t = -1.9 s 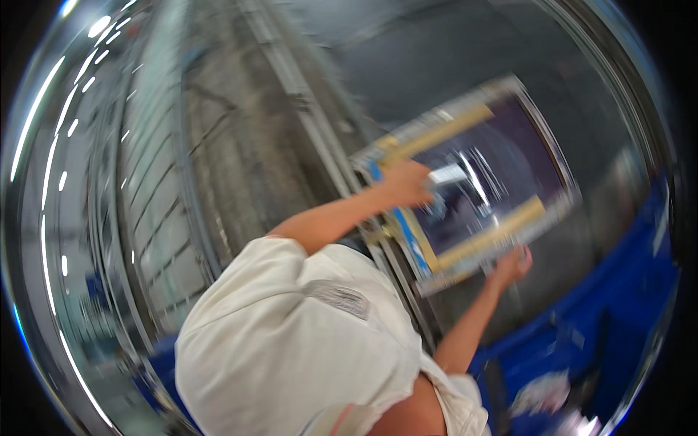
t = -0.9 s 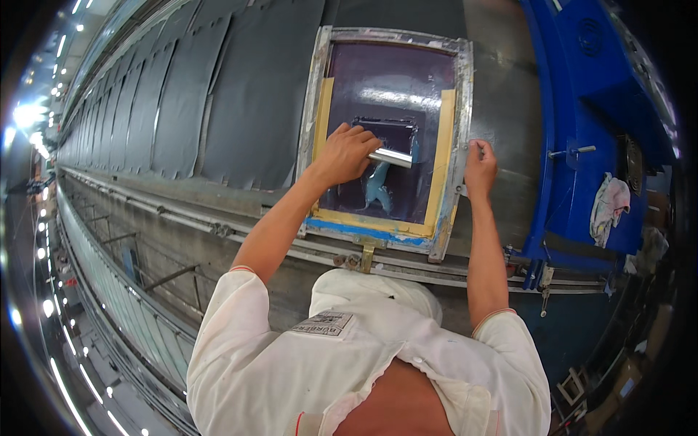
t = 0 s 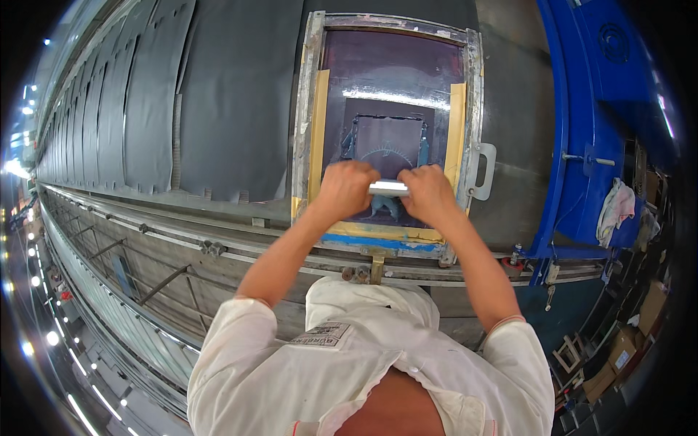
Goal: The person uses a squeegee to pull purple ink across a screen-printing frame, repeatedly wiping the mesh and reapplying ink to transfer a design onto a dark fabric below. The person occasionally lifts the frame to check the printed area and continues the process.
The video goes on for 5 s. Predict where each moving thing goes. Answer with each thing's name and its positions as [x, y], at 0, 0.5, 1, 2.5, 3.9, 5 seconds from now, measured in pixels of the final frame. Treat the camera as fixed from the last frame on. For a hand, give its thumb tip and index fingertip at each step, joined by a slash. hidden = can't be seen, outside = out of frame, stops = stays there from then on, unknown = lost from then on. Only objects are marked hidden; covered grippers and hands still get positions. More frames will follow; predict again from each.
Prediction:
metal screen-printing frame with purple mesh: [386, 131] [386, 131] [386, 131] [260, 123] [234, 130] [242, 128]
metal-handled squeegee: [385, 189] [387, 187] [389, 178] [252, 204] [241, 125] [235, 120]
left hand: [365, 182]/[374, 176] [367, 184]/[374, 175] [368, 173]/[375, 167] [241, 207]/[243, 196] [229, 136]/[231, 129] [225, 131]/[224, 122]
right hand: [407, 187]/[405, 178] [407, 190]/[406, 177] [405, 186]/[406, 171] [346, 108]/[352, 111] [252, 138]/[252, 126] [319, 109]/[334, 112]

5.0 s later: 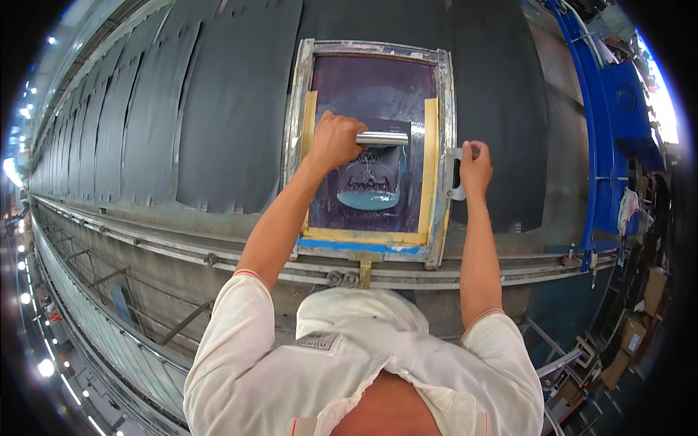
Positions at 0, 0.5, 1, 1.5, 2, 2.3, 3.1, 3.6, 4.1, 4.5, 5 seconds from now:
metal screen-printing frame with purple mesh: [371, 148] [367, 145] [358, 149] [352, 146] [352, 146] [352, 146] [357, 151] [351, 141] [357, 144] stops
metal-handled squeegee: [377, 138] [367, 206] [358, 196] [354, 178] [355, 170] [365, 125] [354, 201] [346, 198] [365, 141] [352, 192] [357, 179]
left hand: [361, 148]/[362, 139] [342, 213]/[355, 198] [344, 200]/[345, 192] [343, 181]/[342, 175] [343, 178]/[342, 170] [351, 137]/[351, 131] [336, 206]/[349, 191] [330, 202]/[344, 189] [350, 148]/[350, 139] [339, 189]/[342, 183] [345, 180]/[346, 172]
right hand: [459, 141]/[465, 145] [454, 142]/[454, 147] [440, 146]/[442, 150] [370, 184]/[372, 176] [371, 180]/[372, 172] [377, 145]/[379, 137] [447, 140]/[446, 150] [441, 148]/[437, 156] [409, 137]/[416, 135] [371, 192]/[373, 184] [374, 184]/[376, 175]

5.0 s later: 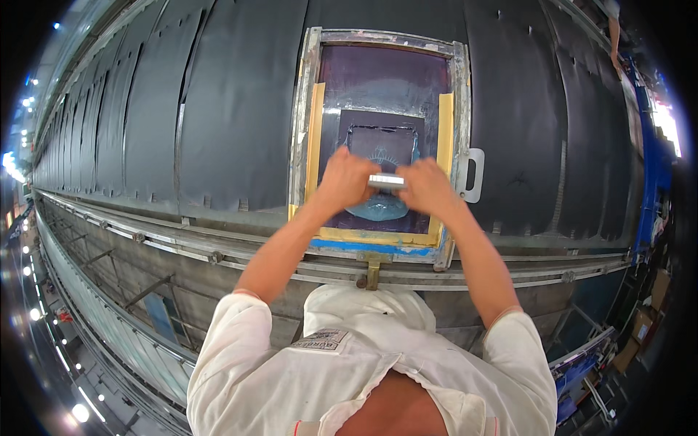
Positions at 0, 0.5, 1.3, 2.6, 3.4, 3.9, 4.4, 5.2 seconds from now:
metal-handled squeegee: [385, 181] [387, 190] [373, 202] [382, 166] [388, 151] [371, 215] [368, 238] [375, 197]
left hand: [372, 182]/[373, 174] [370, 186]/[372, 181] [355, 206]/[368, 195] [371, 172]/[370, 166] [372, 157]/[375, 150] [348, 221]/[367, 208] [347, 239]/[365, 229] [359, 191]/[364, 189]
right hand: [403, 185]/[405, 175] [410, 185]/[417, 168] [464, 145]/[465, 148] [398, 176]/[397, 168] [457, 157]/[468, 153] [480, 144]/[479, 150] [475, 153]/[472, 157] [393, 203]/[395, 195]

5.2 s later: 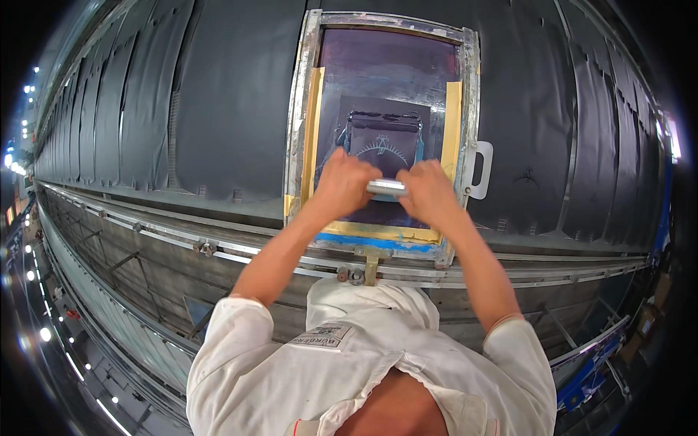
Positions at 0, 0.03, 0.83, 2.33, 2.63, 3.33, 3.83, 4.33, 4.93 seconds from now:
metal-handled squeegee: [384, 187] [386, 176] [390, 164] [392, 146] [384, 154] [393, 126] [377, 196] [384, 162] [370, 228]
left hand: [368, 183]/[372, 180] [371, 170]/[374, 167] [378, 165]/[378, 159] [376, 155]/[376, 144] [372, 156]/[375, 146] [378, 139]/[380, 127] [362, 192]/[363, 184] [358, 161]/[378, 149] [346, 240]/[364, 223]
right hand: [403, 193]/[404, 185] [407, 181]/[407, 172] [407, 175]/[408, 163] [466, 131]/[478, 125] [402, 162]/[408, 151] [406, 147]/[411, 131] [394, 200]/[401, 180] [493, 136]/[491, 144] [492, 141]/[488, 147]

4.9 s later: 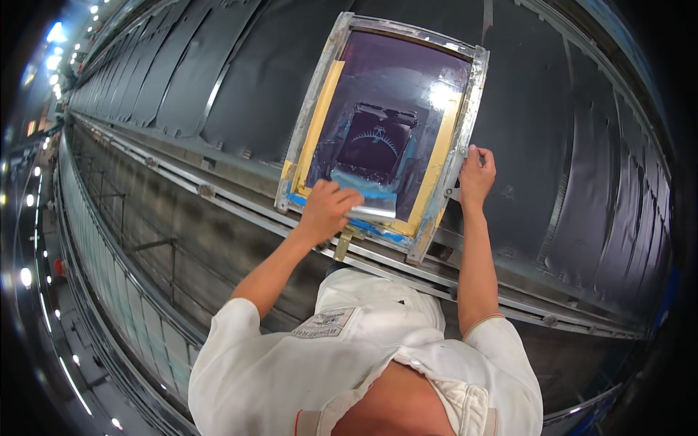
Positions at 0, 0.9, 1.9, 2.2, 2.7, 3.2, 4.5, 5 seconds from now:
metal-handled squeegee: [365, 206] [380, 157] [376, 176] [397, 120] [374, 188] [379, 184] [405, 127] [401, 116]
left hand: [345, 215]/[360, 200] [370, 154]/[376, 148] [369, 171]/[366, 165] [384, 125]/[385, 119] [350, 186]/[365, 176] [364, 184]/[369, 176] [390, 134]/[388, 128] [385, 121]/[394, 116]
right hand: [472, 151]/[470, 157] [396, 161]/[400, 150] [387, 183]/[392, 170] [476, 150]/[486, 155] [486, 153]/[486, 156] [483, 157]/[484, 164] [410, 147]/[419, 139] [480, 155]/[484, 159]

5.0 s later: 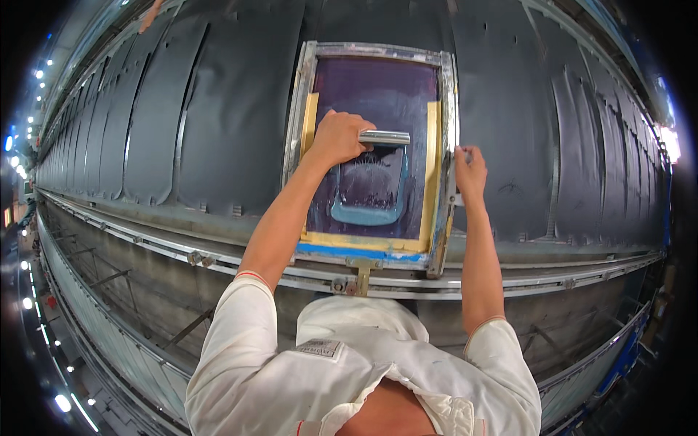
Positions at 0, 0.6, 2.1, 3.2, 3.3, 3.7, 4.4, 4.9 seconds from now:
metal screen-printing frame with purple mesh: [372, 152] [362, 136] [363, 130] [371, 140] [367, 132] [338, 119] stops
metal-handled squeegee: [380, 137] [361, 224] [360, 201] [358, 203] [348, 211] [318, 205] [337, 94] [347, 97]
left hand: [365, 147]/[373, 139] [335, 229]/[351, 213] [344, 189]/[349, 185] [329, 200]/[350, 187] [320, 217]/[340, 202] [294, 210]/[306, 197] [324, 112]/[324, 102] [329, 115]/[327, 110]
right hand: [464, 149]/[468, 150] [471, 136]/[468, 139] [386, 198]/[385, 189] [486, 121]/[488, 130] [493, 112]/[495, 122] [454, 119]/[452, 126] [350, 108]/[360, 97] [358, 122]/[362, 113]

